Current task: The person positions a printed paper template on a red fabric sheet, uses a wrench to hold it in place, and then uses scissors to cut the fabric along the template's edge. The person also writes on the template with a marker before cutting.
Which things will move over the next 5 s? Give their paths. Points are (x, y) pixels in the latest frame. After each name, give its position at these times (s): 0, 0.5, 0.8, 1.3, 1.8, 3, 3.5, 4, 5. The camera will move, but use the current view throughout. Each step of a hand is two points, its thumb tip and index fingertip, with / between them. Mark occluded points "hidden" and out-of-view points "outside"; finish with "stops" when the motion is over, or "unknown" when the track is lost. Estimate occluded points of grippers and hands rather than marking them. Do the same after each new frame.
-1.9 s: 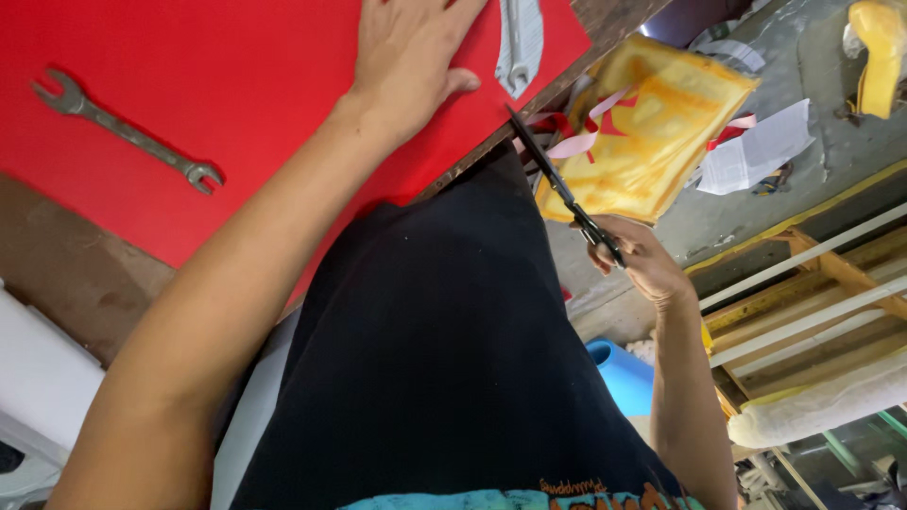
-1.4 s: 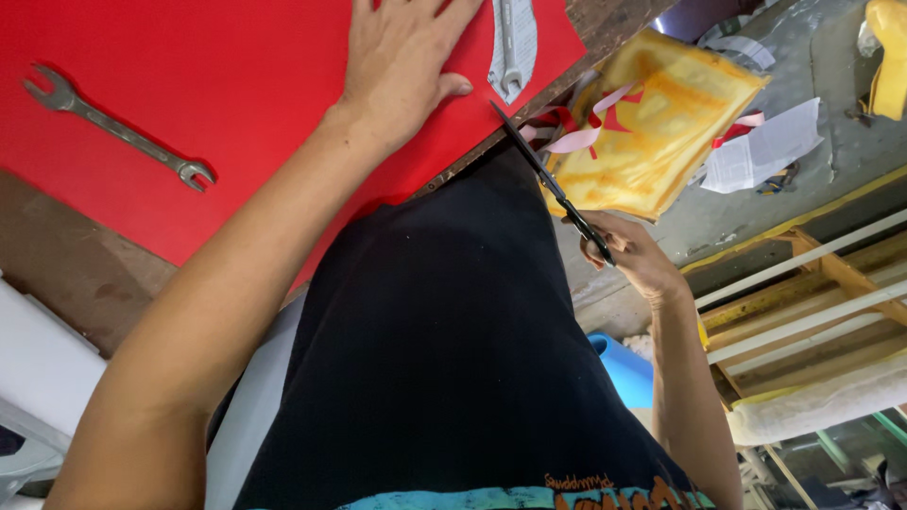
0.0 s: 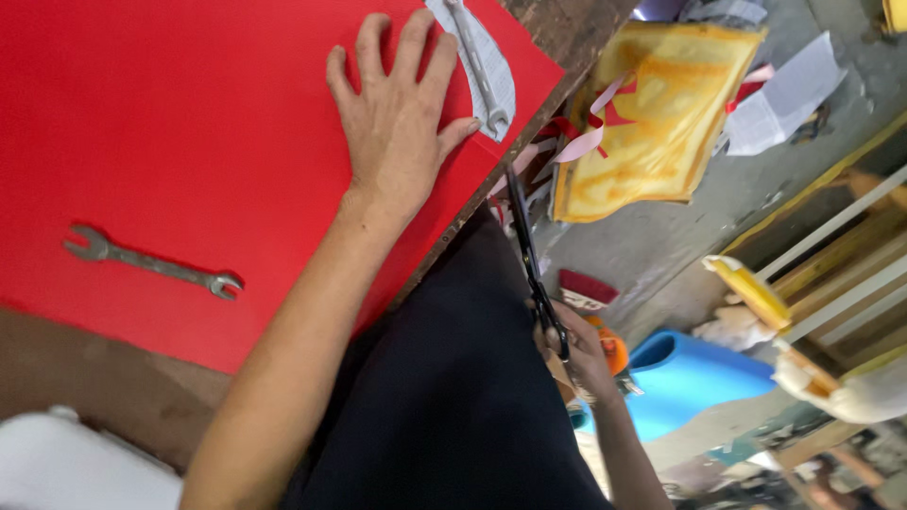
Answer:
large black scissors: (530, 264) (461, 255) (461, 240) (461, 231) (465, 227) (495, 217) (508, 199) (525, 199) (546, 175)
left hand: (472, 128)/(447, 33) (468, 116)/(445, 24) (469, 111)/(447, 19) (470, 110)/(444, 30) (470, 112)/(444, 32) (470, 108)/(427, 78) unknown
right hand: (548, 331)/(530, 302) (449, 326)/(435, 290) (438, 309)/(427, 276) (431, 297)/(428, 266) (430, 293)/(431, 265) (477, 288)/(474, 261) (498, 281)/(493, 255) (527, 275)/(520, 249) (576, 252)/(563, 226)

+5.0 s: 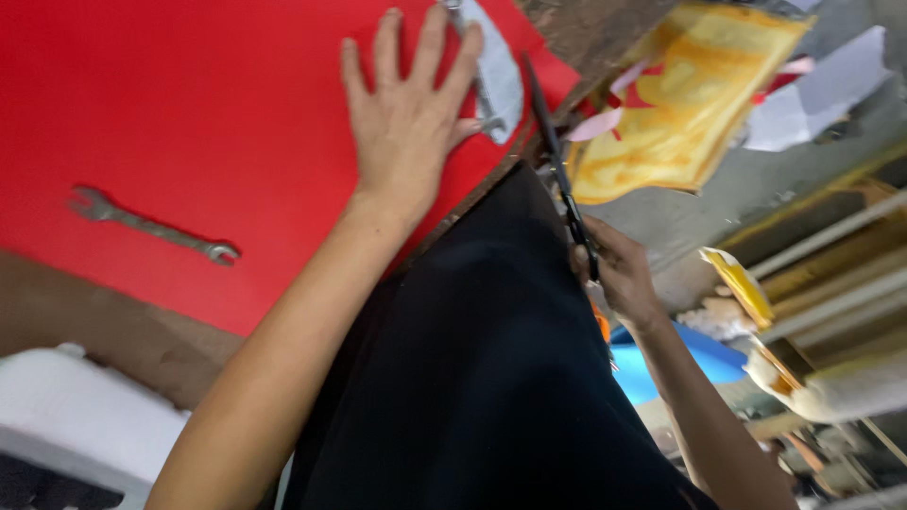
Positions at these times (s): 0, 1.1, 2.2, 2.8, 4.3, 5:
large black scissors: (557, 167) (596, 105) (588, 62) (578, 42) outside outside
left hand: (474, 130)/(473, 20) (498, 123)/(456, 3) (497, 119)/(460, 8) (494, 116)/(465, 9) (484, 98)/(476, 33) (491, 112)/(486, 45)
right hand: (576, 250)/(566, 221) (630, 194)/(617, 168) (635, 144)/(615, 123) (625, 123)/(606, 101) (580, 67)/(562, 50) (560, 26)/(542, 14)

